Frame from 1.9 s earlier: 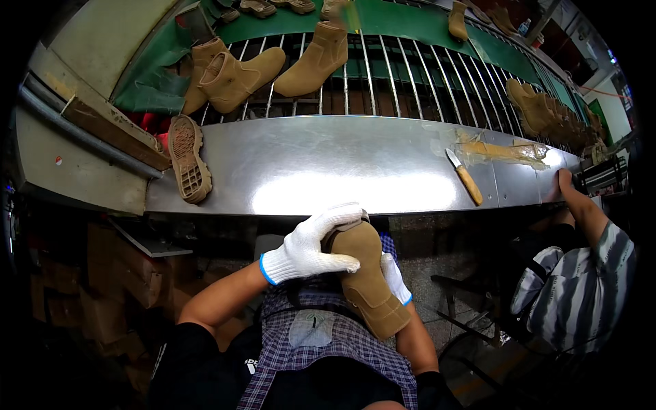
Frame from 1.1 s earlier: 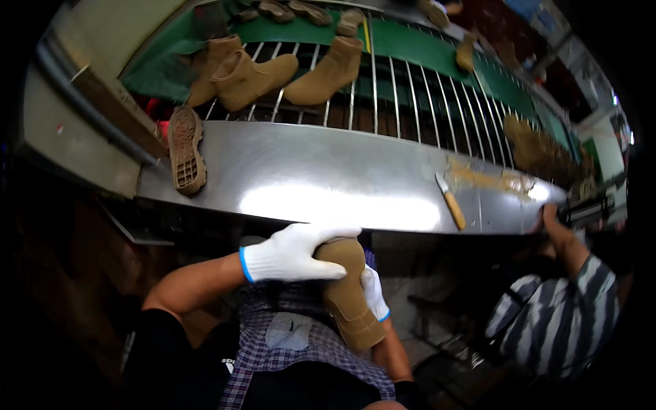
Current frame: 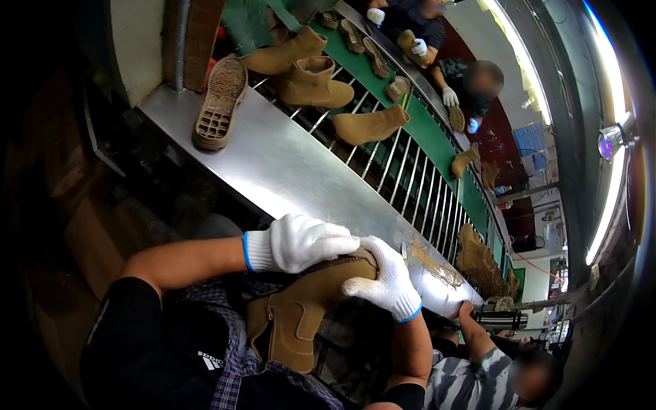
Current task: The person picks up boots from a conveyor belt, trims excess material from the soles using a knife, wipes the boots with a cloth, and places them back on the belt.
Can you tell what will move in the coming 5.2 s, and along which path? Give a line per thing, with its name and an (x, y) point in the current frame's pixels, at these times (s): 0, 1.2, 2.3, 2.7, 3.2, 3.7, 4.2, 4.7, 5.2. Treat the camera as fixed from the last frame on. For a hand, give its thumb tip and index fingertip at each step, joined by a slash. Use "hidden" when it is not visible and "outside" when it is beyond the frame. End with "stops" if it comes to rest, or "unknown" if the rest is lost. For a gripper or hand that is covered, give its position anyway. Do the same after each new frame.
tan suede ankle boot: (302, 305) (301, 303) (280, 299) (285, 261) (268, 258) (262, 258) (260, 257) (253, 256) (256, 252)
brown treaded rubber sole: (343, 259) (337, 259) (319, 253) (320, 202) (306, 230) (309, 225) (302, 216) (302, 229) (301, 222)
left hand: (334, 255)/(351, 236) (351, 246)/(354, 240) (318, 283)/(320, 238) (303, 249)/(323, 191) (309, 187)/(306, 204) (312, 190)/(305, 206) (311, 187)/(301, 198) (314, 200)/(300, 201) (315, 189)/(302, 194)
right hand: (337, 289)/(351, 243) (331, 289)/(364, 232) (319, 268)/(318, 247) (315, 238)/(315, 214) (295, 250)/(318, 222) (304, 238)/(317, 219) (303, 225)/(311, 213) (273, 239)/(312, 222) (284, 252)/(308, 225)

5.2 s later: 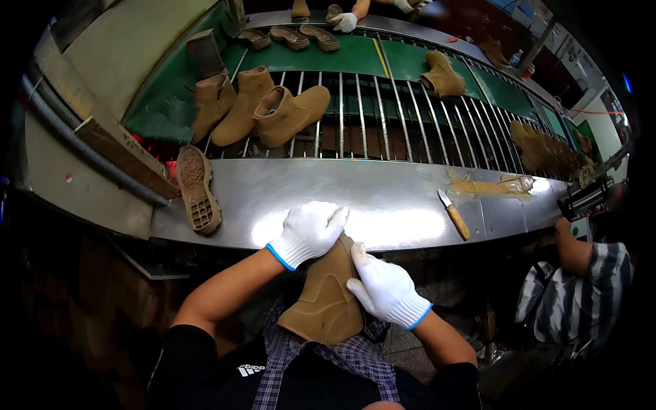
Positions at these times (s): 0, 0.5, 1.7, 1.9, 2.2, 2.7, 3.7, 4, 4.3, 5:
tan suede ankle boot: (324, 297) (332, 291) (306, 205) (330, 214) (370, 202) (386, 196) (288, 211) (309, 221) (295, 221) (298, 211)
brown treaded rubber sole: (348, 247) (339, 216) (376, 193) (383, 189) (399, 188) (409, 190) (288, 188) (307, 194) (296, 194) (300, 190)
knife with wooden handle: (454, 215) (454, 215) (454, 215) (454, 215) (454, 215) (454, 214) (454, 212) (333, 213) (299, 217) (310, 210)
left hand: (341, 212)/(335, 220) (321, 212)/(335, 197) (308, 245)/(302, 172) (325, 250)/(311, 188) (364, 241)/(338, 181) (373, 227)/(348, 184) (261, 208)/(237, 216) (282, 239)/(266, 242) (292, 240)/(255, 185) (290, 225)/(265, 192)
right hand: (349, 282)/(357, 245) (326, 259)/(343, 200) (429, 177)/(405, 149) (440, 191)/(409, 157) (410, 211)/(395, 169) (411, 208)/(401, 181) (454, 215)/(458, 204) (356, 219)/(362, 197) (324, 230)/(336, 210) (281, 249)/(296, 241)

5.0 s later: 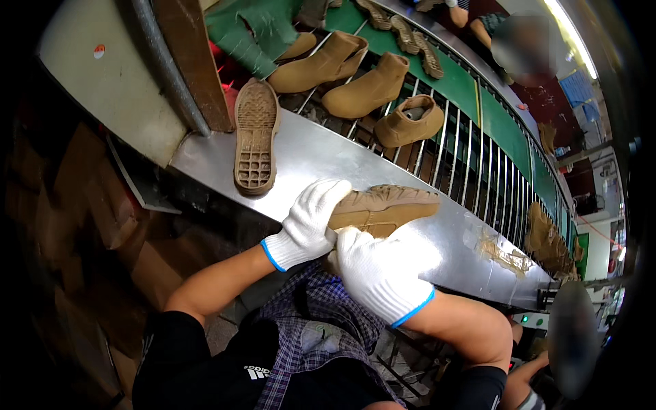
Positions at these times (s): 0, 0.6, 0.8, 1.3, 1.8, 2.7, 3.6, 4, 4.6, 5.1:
tan suede ankle boot: (371, 216) (370, 222) (363, 220) (366, 220) (358, 223) (352, 223) (376, 233) (373, 233) stops
brown treaded rubber sole: (382, 197) (394, 195) (393, 191) (391, 191) (401, 187) (318, 178) (392, 203) (395, 205) (390, 202) (388, 206)
knife with wooden handle: (395, 225) (396, 219) (393, 219) (416, 224) (407, 209) (435, 228) (405, 239) (398, 237) (402, 239) (398, 230)
left hand: (351, 225)/(348, 183) (356, 234)/(378, 193) (354, 229)/(375, 187) (352, 231)/(376, 203) (388, 226)/(399, 170) (419, 219)/(437, 193) (378, 211)/(377, 187) (378, 204)/(375, 187) (375, 206)/(374, 186) (371, 216)/(376, 187)
right hand: (341, 250)/(363, 250) (391, 223)/(397, 225) (383, 228)/(400, 227) (409, 238)/(415, 233) (401, 219)/(413, 212) (419, 231)/(434, 223) (396, 255)/(407, 227) (393, 255)/(399, 227) (392, 254)/(397, 226) (392, 246)/(393, 219)

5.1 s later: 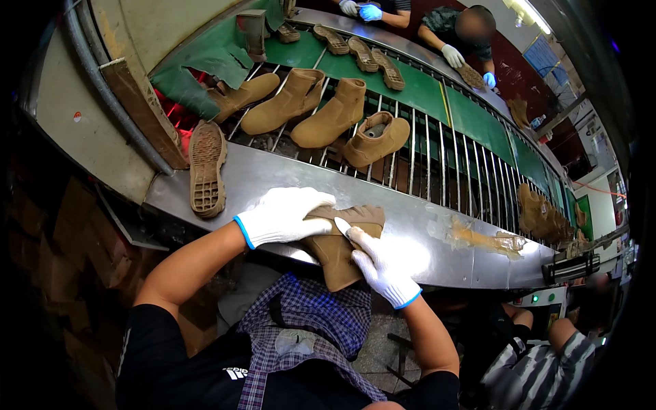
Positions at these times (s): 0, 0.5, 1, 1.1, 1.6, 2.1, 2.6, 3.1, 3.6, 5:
tan suede ankle boot: (336, 246) (347, 248) (344, 248) (341, 244) (346, 217) (346, 229) (335, 242) (328, 252) (531, 222) (531, 222)
brown treaded rubber sole: (348, 215) (350, 216) (356, 215) (354, 210) (335, 193) (336, 199) (361, 209) (281, 200) (313, 210) hidden
knife with wooden handle: (350, 235) (369, 238) (355, 241) (347, 230) (311, 232) (386, 239) (388, 235) (399, 259) (440, 253) (440, 253)
tan suede ankle boot: (376, 140) (376, 140) (376, 140) (376, 140) (376, 140) (376, 140) (376, 140) (376, 140) (376, 140) (408, 150)
left hand: (326, 227)/(329, 199) (328, 239)/(336, 198) (327, 235)/(338, 204) (325, 236)/(336, 202) (310, 229)/(304, 187) (315, 230)/(326, 180) (364, 233)/(375, 191) (362, 248)/(375, 229) (261, 252)/(260, 241) (291, 218)/(289, 206)
right hand: (355, 253)/(349, 226) (376, 260)/(372, 236) (356, 257)/(357, 236) (355, 251)/(356, 229) (304, 258)/(313, 226) (375, 254)/(381, 231) (379, 246)/(381, 225) (390, 263)/(406, 239) (375, 216)/(378, 197) (431, 118)/(419, 129)

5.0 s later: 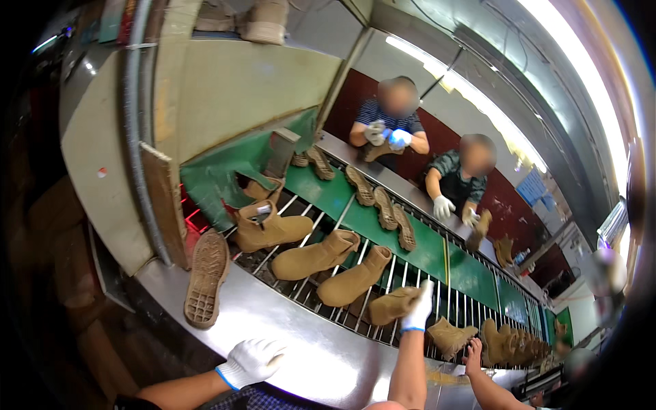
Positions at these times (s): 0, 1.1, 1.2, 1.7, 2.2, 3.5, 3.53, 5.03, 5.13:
tan suede ankle boot: (395, 305) outside outside outside outside outside outside outside outside
brown treaded rubber sole: (206, 279) (254, 328) (276, 360) outside outside hidden hidden outside outside
left hand: (281, 355)/(281, 344) (270, 276)/(277, 281) (293, 309)/(300, 307) outside/(342, 406) outside/(339, 408) outside/(379, 393) outside/(374, 394) outside/(330, 407) outside
right hand: (422, 280)/(409, 289) (342, 408)/(312, 405) outside/(316, 409) outside outside outside/(323, 401) outside/(318, 404) outside/(363, 394) outside/(367, 385)

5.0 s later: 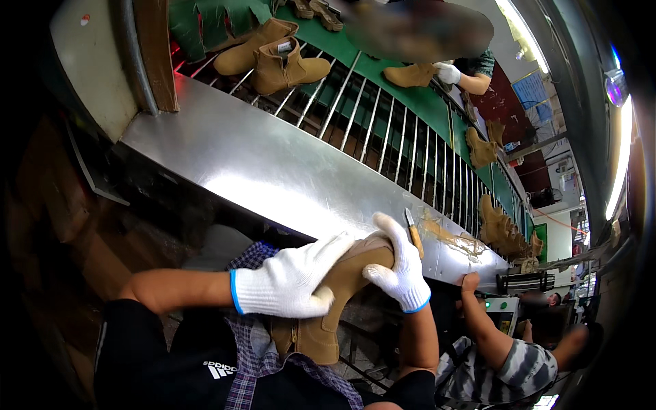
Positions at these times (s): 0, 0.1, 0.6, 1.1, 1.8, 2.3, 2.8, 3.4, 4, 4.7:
tan suede ankle boot: (328, 299) (332, 290) (284, 267) (281, 272) (275, 276) (275, 264) (285, 271) (296, 194) (320, 139) (320, 136)
brown treaded rubber sole: (364, 245) (365, 243) (323, 240) (329, 260) (318, 255) (315, 228) (332, 217) (352, 160) (373, 152) (366, 143)
left hand: (325, 287)/(344, 231) (333, 302)/(343, 234) (307, 181)/(319, 195) (309, 194)/(313, 202) (327, 205)/(317, 209) (308, 177)/(311, 187) (317, 181)/(328, 177) (240, 155)/(267, 181) (318, 164)/(327, 95) (328, 141)/(326, 82)
right hand: (362, 274)/(377, 219) (393, 255)/(379, 211) (298, 271)/(342, 231) (329, 222)/(328, 210) (322, 233)/(327, 217) (303, 258)/(342, 216) (300, 251)/(337, 192) (352, 253)/(412, 180) (478, 149)/(479, 105) (435, 137)/(434, 108)

